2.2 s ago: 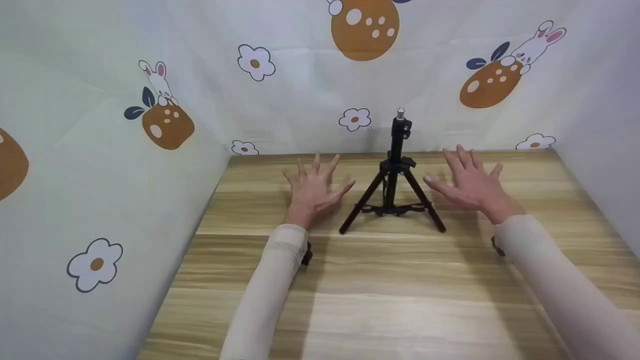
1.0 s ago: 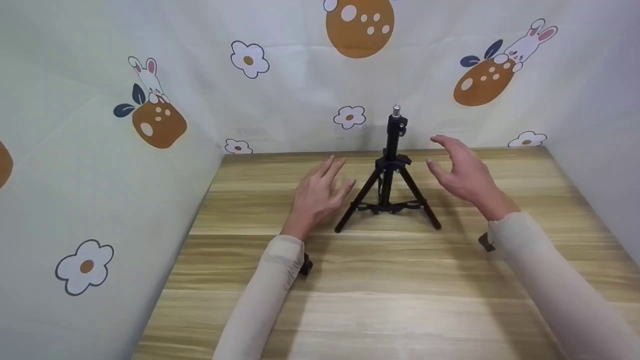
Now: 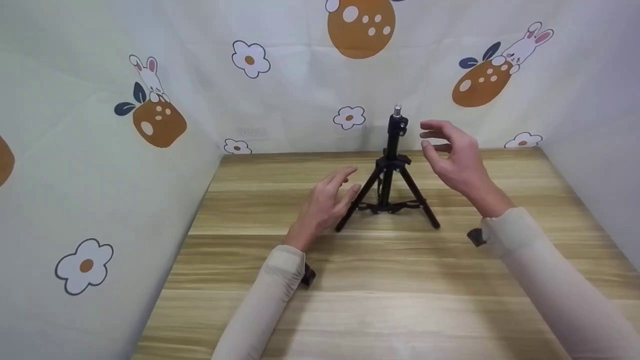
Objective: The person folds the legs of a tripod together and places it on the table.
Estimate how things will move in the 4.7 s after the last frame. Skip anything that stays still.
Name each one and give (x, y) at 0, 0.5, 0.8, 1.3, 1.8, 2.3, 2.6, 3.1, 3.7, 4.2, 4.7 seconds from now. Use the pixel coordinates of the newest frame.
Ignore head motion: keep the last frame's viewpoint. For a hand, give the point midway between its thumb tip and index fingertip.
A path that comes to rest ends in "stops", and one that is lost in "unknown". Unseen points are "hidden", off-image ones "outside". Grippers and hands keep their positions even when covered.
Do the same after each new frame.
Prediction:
left hand: (354, 180) (357, 188) (362, 194) stops
right hand: (417, 136) (413, 132) (405, 131) (399, 129) stops

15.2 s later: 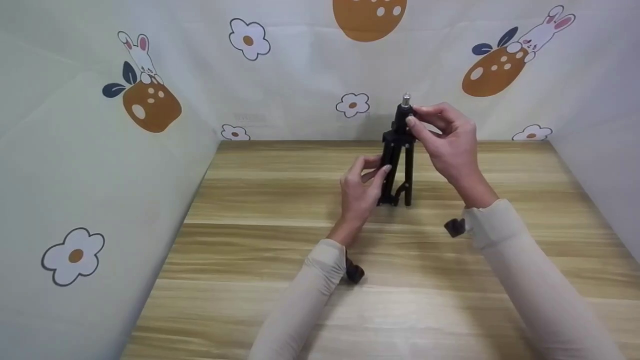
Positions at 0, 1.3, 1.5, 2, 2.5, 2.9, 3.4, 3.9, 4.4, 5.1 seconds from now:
right hand: (408, 118) (409, 129) (411, 142) (405, 165) (403, 167) (402, 168) (401, 167) stops

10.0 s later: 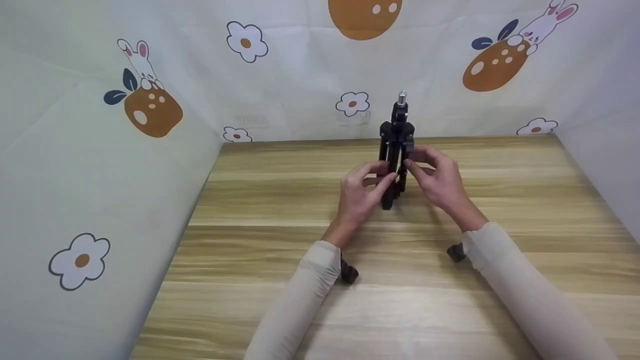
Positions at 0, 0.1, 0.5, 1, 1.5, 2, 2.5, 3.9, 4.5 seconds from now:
black tripod: (394, 152) (395, 152) (395, 152) (395, 152) (395, 152) (394, 152) (393, 151) (380, 149) (374, 157)
left hand: (388, 174) (388, 173) (389, 174) (388, 174) (388, 173) (385, 162) (389, 119) (360, 113) (336, 131)
right hand: (402, 161) (401, 161) (401, 161) (400, 162) (400, 162) (399, 171) (394, 185) (399, 188) (410, 186)

